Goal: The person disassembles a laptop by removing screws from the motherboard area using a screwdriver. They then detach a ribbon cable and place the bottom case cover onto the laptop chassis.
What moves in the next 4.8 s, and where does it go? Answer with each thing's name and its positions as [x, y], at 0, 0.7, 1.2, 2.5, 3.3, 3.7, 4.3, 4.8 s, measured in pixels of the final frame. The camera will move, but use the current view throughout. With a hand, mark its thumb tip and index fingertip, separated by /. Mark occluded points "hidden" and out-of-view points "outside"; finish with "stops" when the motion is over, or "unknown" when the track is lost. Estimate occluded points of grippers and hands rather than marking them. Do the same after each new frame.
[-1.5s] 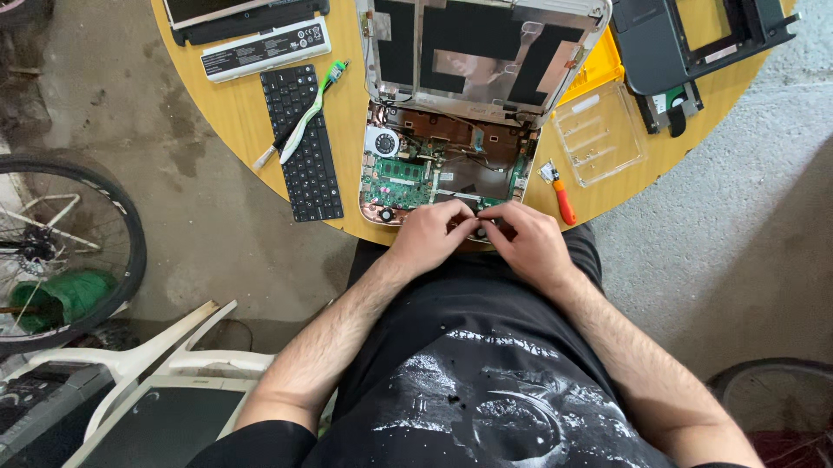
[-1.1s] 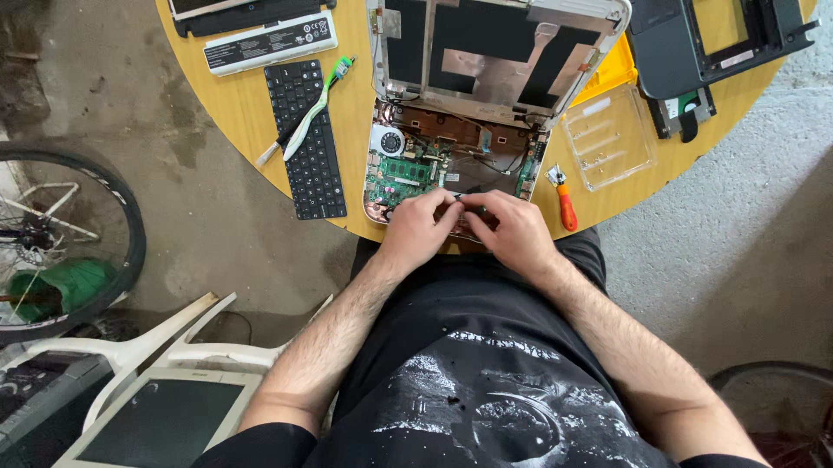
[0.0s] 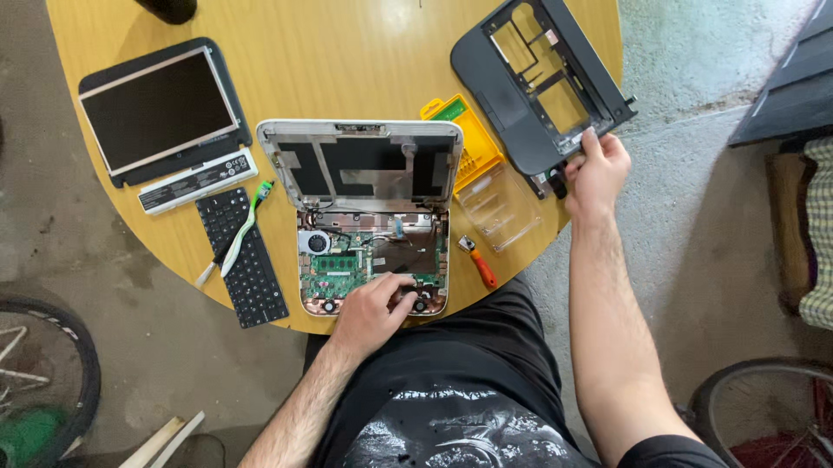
black laptop case cover: [540, 81] [500, 295] [363, 299] [363, 275] [379, 288] [384, 287] [385, 262] [373, 257]
left hand: [416, 295]/[417, 284] [396, 308]/[414, 290] [302, 300]/[298, 303] [283, 269]/[294, 280] [319, 230]/[311, 229] [364, 214]/[365, 217] [355, 201]/[347, 195] [294, 238]/[280, 227]
right hand: [589, 132]/[587, 138] [578, 287]/[575, 292] [436, 298]/[438, 293] [441, 279]/[449, 252] [460, 277]/[459, 275] [455, 273]/[451, 273] [452, 247]/[447, 247] [448, 248]/[460, 230]

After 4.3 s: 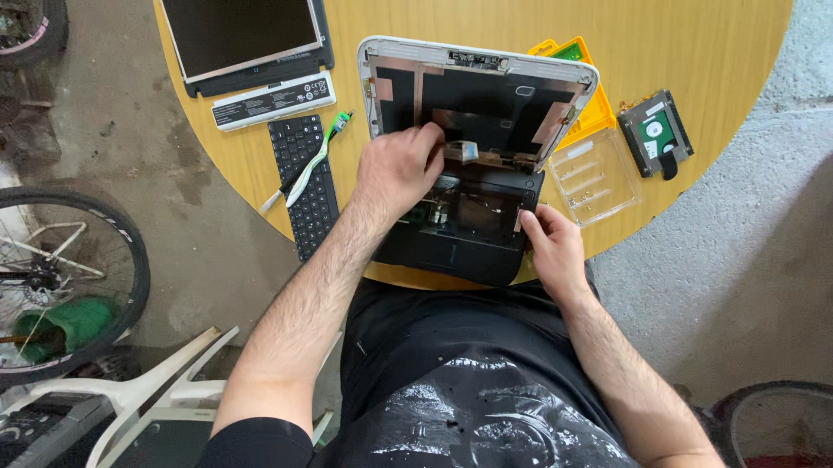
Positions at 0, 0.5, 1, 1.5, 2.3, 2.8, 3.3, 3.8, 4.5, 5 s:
black laptop case cover: [456, 221] [452, 214] [450, 213] [456, 215] [457, 214] [450, 212] [445, 230] stops
open white laptop chassis: [463, 156] [463, 156] [463, 156] [463, 156] [463, 156] [463, 156] [438, 173] stops
left hand: [441, 150]/[434, 142] [368, 180]/[357, 166] [370, 201]/[365, 191] [445, 193]/[437, 193] [442, 203]/[437, 211] [371, 205]/[361, 190] [366, 244]/[360, 229] stops
right hand: [527, 216]/[521, 216] [524, 217]/[542, 200] [525, 213]/[541, 195] [530, 212]/[544, 196] [534, 213]/[546, 198] [524, 216]/[540, 193] [519, 217]/[528, 199] [521, 222]/[527, 189] stops

